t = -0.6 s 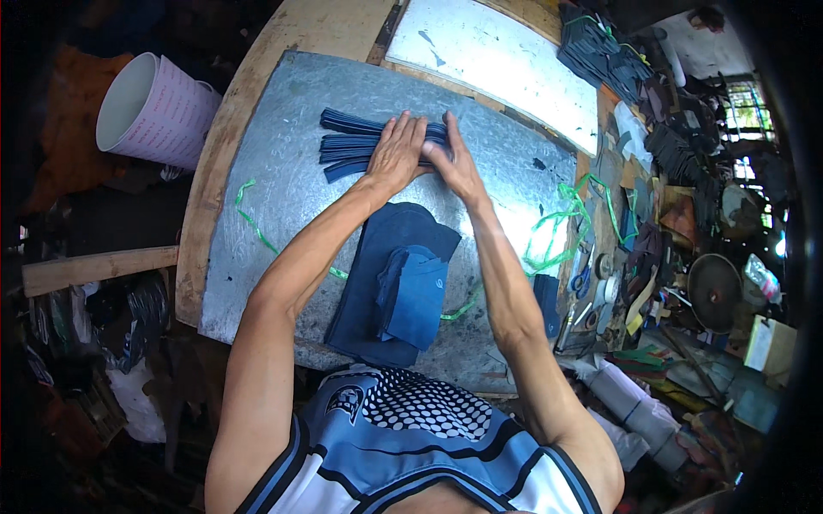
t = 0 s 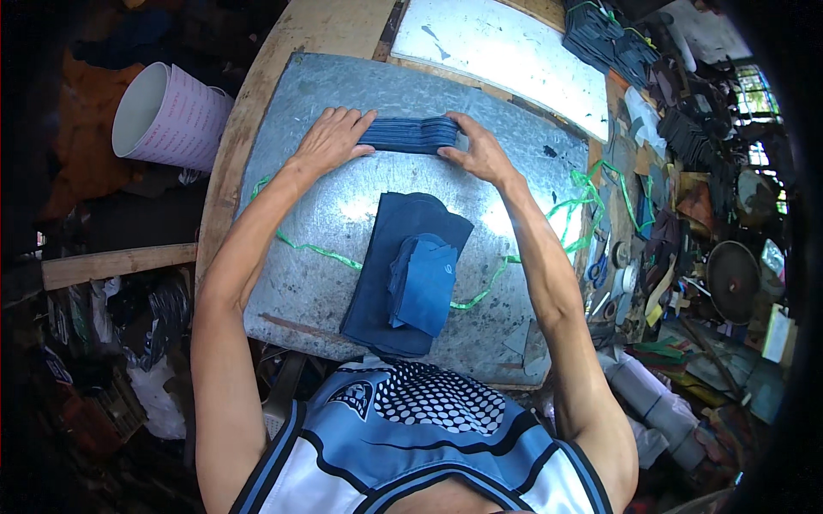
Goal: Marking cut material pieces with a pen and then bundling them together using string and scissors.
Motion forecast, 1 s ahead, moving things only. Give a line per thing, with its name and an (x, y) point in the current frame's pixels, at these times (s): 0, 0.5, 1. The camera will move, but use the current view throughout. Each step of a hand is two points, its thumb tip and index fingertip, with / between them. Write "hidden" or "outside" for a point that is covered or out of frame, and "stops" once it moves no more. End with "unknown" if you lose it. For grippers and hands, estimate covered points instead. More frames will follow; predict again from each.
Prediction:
stack of long blue material strips: (396, 134) (416, 114) (355, 322)
left hand: (367, 151)/(371, 115) (350, 130)/(359, 76) (328, 271)/(368, 190)
right hand: (442, 153)/(447, 116) (481, 148)/(497, 103) (389, 390)/(417, 359)

